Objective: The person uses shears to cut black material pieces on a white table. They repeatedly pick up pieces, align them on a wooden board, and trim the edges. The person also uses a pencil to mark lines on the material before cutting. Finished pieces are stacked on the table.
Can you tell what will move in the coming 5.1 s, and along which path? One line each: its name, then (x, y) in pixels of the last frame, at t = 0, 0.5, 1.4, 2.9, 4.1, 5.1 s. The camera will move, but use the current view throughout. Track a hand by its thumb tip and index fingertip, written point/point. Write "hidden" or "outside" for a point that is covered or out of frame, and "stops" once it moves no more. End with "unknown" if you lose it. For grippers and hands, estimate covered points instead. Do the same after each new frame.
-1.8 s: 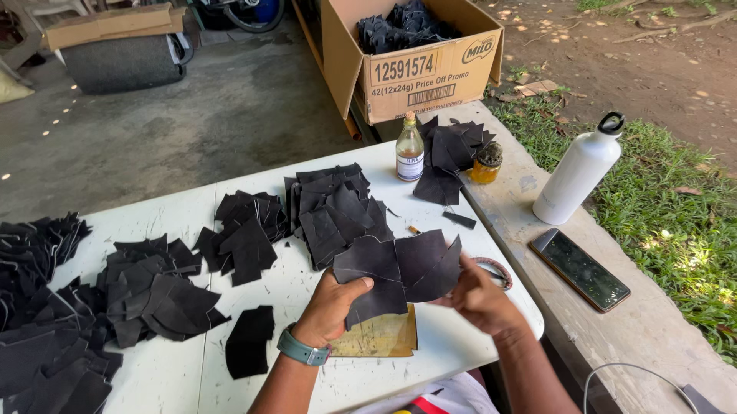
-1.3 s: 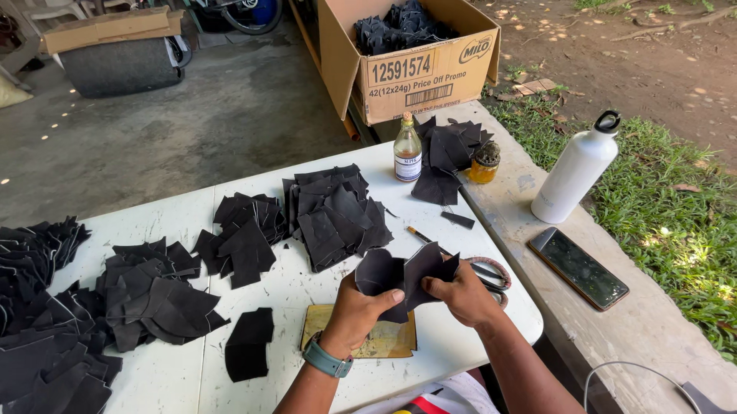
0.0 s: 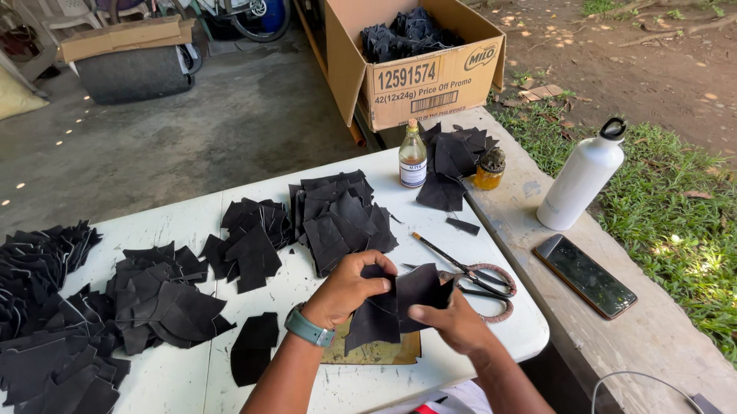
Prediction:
joined black leather panel: (395, 304) (398, 306) (404, 303) (402, 327) (400, 329) (367, 310)
left hand: (390, 284)/(396, 271) (388, 288)/(390, 269) (391, 278)/(390, 260) (394, 306)/(383, 286) (396, 330)/(391, 309) (355, 307)/(350, 283)
right hand: (416, 304)/(408, 276) (406, 289)/(408, 286) (404, 287)/(408, 284) (408, 309)/(410, 298) (395, 301)/(400, 297) (408, 318)/(424, 265)

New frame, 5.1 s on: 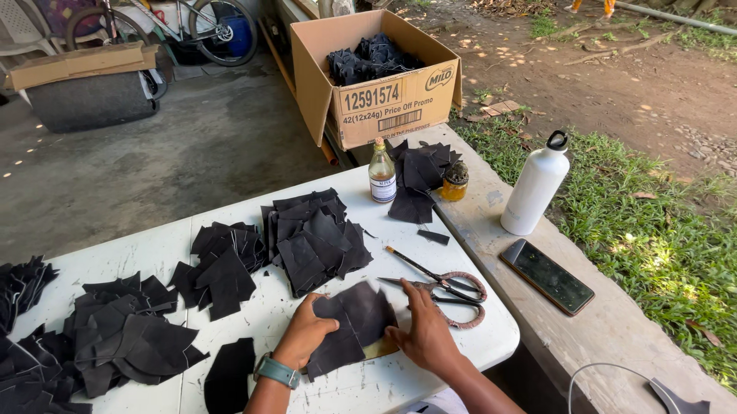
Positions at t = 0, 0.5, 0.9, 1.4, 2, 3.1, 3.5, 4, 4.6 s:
left hand: (337, 322)/(332, 299) (344, 334)/(335, 306) (344, 337)/(334, 307) (344, 332)/(337, 312) stops
right hand: (389, 331)/(403, 277) (378, 367)/(364, 309) (362, 350)/(356, 305) (353, 318)/(355, 316) (348, 311)/(349, 308) (359, 339)/(350, 320) (351, 338)/(349, 309) (355, 340)/(347, 313) (363, 359)/(360, 331)

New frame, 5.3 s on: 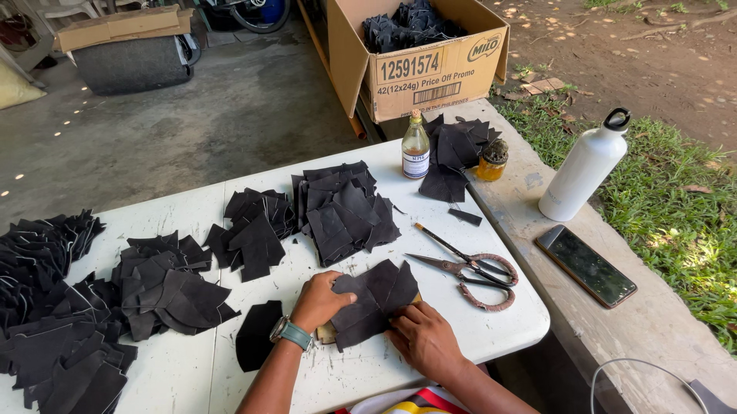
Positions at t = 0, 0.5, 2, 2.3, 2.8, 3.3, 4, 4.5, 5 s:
joined black leather panel: (373, 301) (317, 262) (300, 236) (308, 234) (314, 236) (318, 234) (337, 249) (353, 261) (354, 261)
large metal shears: (465, 271) (465, 271) (414, 291) (399, 295) (396, 298) (398, 299) (404, 296) (419, 298) (416, 297)
left hand: (350, 296)/(346, 278) (333, 282)/(328, 263) (339, 256)/(327, 235) (347, 250)/(339, 233) (352, 251)/(348, 239) (357, 251)/(353, 240) (372, 266)/(367, 253) (391, 282)/(389, 272) (390, 283)/(388, 274)
right hand: (391, 334)/(396, 326) (393, 329)/(394, 317) (386, 307)/(400, 310) (378, 303)/(386, 308) (376, 303)/(385, 309) (376, 301)/(388, 318) (383, 297)/(393, 315) (397, 293)/(397, 303) (395, 294)/(399, 310)

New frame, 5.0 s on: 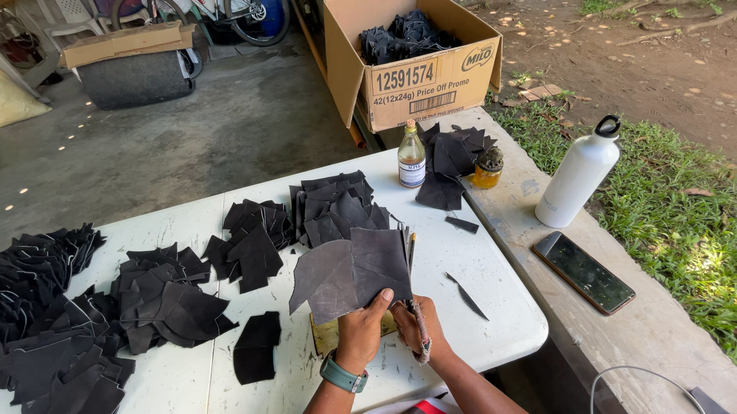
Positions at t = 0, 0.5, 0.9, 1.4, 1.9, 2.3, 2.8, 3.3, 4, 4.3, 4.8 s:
joined black leather panel: (351, 271) (381, 293) (362, 319) (356, 323) (366, 314) (387, 299) (402, 281) (401, 280) (399, 277) (400, 274) (408, 272)
large metal shears: (415, 307) (450, 281) (451, 276) (485, 285) stops
yellowish wooden board: (326, 336) (326, 336) (326, 336) (326, 336) (326, 336) (338, 320) (342, 284) (338, 284) (334, 283) (335, 282) (341, 281)
left hand: (387, 293)/(386, 284) (358, 318)/(360, 282) (338, 321)/(342, 297) (331, 325)/(344, 295) (339, 314)/(352, 286) (345, 283)/(337, 254) (356, 285)/(349, 260) (352, 276)/(349, 275) (350, 280)/(348, 266) (351, 277)/(347, 268) (358, 274)/(355, 263)
right hand: (393, 304)/(398, 320) (443, 298)/(465, 297) (463, 286)/(468, 265) (426, 288)/(421, 276) (413, 287)/(396, 275) (412, 283)/(410, 271) (434, 269)/(431, 255) (435, 269)/(433, 254) (480, 253)/(440, 237) (488, 247)/(440, 235) (494, 247)/(447, 235)

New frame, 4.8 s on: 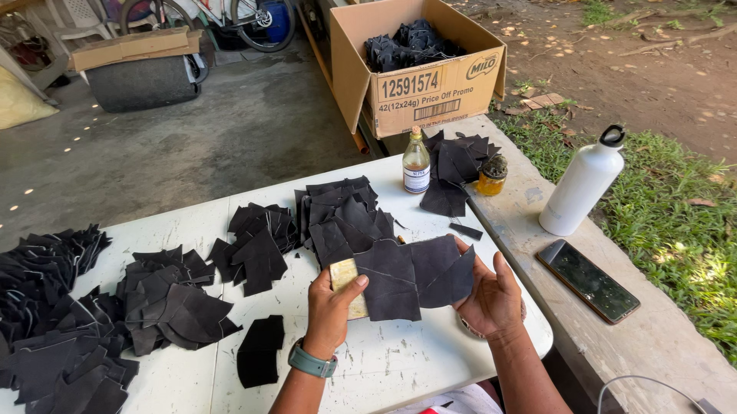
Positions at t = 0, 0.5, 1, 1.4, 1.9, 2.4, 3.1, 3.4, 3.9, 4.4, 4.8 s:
joined black leather panel: (413, 276) (416, 276) (416, 275) (414, 279) (397, 306) (397, 305) (343, 229) (339, 239) stops
yellowish wooden board: (348, 285) (351, 284) (350, 284) (352, 288) (345, 321) (346, 320) (380, 314) (378, 314) (376, 320) (388, 303) (392, 301)
small black leather piece: (260, 351) (260, 351) (260, 351) (260, 351) (260, 351) (260, 351) (260, 351) (260, 351) (257, 347) (268, 338) (343, 311)
left hand: (363, 278)/(360, 267) (367, 276)/(363, 268) (366, 275)/(362, 267) (367, 280)/(364, 268) (355, 311)/(351, 297) (360, 312)/(332, 293) (320, 250)/(309, 241) (285, 308)/(263, 290) (276, 347)/(246, 320) (279, 330)/(257, 318) (330, 301)/(330, 294)
right hand: (500, 253)/(452, 240) (499, 253)/(455, 243) (473, 272)/(450, 244) (468, 273)/(448, 251) (426, 300)/(424, 279) (425, 291)/(424, 283) (423, 297)/(420, 277) (405, 315)/(417, 277) (407, 316)/(421, 261) (423, 287)/(420, 277) (426, 285)/(417, 277)

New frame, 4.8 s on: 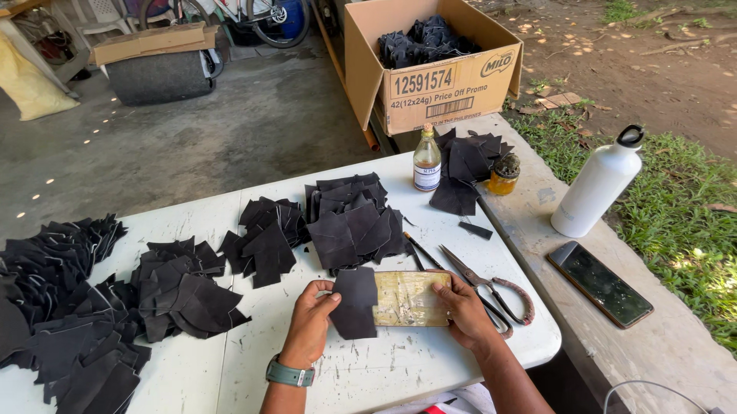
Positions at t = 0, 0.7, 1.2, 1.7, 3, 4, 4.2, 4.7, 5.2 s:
yellowish wooden board: (401, 298) (401, 310) (396, 308) (392, 319) (400, 318) (394, 314) stops
small black leather piece: (354, 302) (347, 308) (329, 310) (339, 319) (350, 321) (349, 318) (349, 318) (312, 328) (312, 328)
textured black leather piece: (454, 197) (454, 197) (454, 197) (454, 197) (454, 197) (446, 200) (461, 202) (426, 266) (391, 310)
left hand: (338, 296)/(338, 289) (337, 313)/(335, 294) (328, 318)/(320, 297) (327, 316)/(323, 302) (331, 315)/(331, 307) (338, 321)/(332, 307) (337, 320)/(336, 309) (333, 299)/(319, 280) (379, 322)/(390, 285)
right hand: (435, 283)/(426, 275) (436, 296)/(428, 277) (432, 297)/(430, 276) (415, 311)/(419, 285) (423, 312)/(429, 278) (463, 209)/(468, 198) (474, 207)/(477, 197) (454, 277)/(446, 261) (418, 312)/(407, 301)

